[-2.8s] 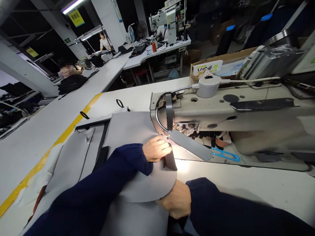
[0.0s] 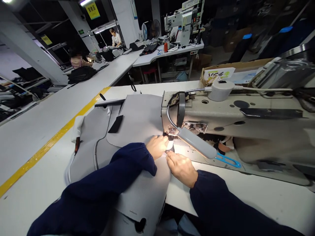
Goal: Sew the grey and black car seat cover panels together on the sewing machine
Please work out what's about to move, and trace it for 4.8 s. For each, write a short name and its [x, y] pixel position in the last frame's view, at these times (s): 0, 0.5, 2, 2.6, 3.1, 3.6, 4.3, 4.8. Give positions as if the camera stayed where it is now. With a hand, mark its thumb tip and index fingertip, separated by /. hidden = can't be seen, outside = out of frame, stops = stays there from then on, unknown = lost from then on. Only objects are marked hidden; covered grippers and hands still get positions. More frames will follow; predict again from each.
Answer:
grey and black car seat cover: [123, 144] [124, 142] [75, 185] [105, 142] [113, 129] [123, 140] [126, 134] [129, 133]
left hand: [165, 146]/[168, 142] [168, 145]/[167, 146] [121, 169]/[129, 174] [149, 216]/[135, 203] [152, 183]/[160, 167] [135, 136]/[132, 128] [151, 146]/[156, 144] [165, 141]/[163, 142]
right hand: [170, 159]/[166, 157] [171, 151]/[168, 152] unknown

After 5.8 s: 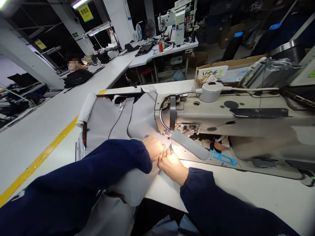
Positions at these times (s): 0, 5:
grey and black car seat cover: [125, 138] outside
left hand: [161, 152]/[162, 148] [199, 114]/[202, 95]
right hand: [165, 158]/[163, 154] [82, 223]/[84, 201]

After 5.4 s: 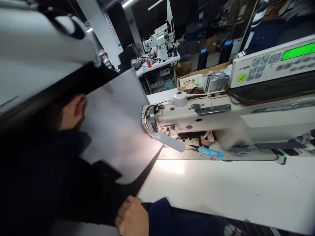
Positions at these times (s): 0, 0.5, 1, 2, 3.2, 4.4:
grey and black car seat cover: [84, 125] [99, 125] [98, 134] [94, 144] [89, 132] [96, 130]
left hand: [88, 107]/[89, 95] [150, 167]/[153, 150] [145, 166]/[151, 166] [154, 159]/[158, 152] [154, 165]/[161, 162] [151, 171]/[161, 160]
right hand: [125, 208]/[119, 218] [129, 207]/[131, 215] [146, 216]/[150, 223] [162, 185]/[160, 165] [147, 194]/[148, 196] [163, 196]/[158, 195]

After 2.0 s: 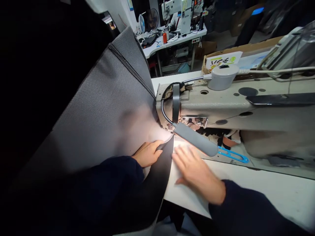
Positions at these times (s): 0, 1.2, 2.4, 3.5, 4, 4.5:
grey and black car seat cover: [94, 125] [88, 110] [97, 108] [100, 94] [84, 105] [61, 122]
left hand: [161, 150]/[165, 143] [160, 156]/[167, 154] [156, 161]/[168, 152] [169, 143]/[166, 142] unknown
right hand: [167, 180]/[167, 158] [149, 185]/[150, 186] [165, 190]/[161, 188] unknown

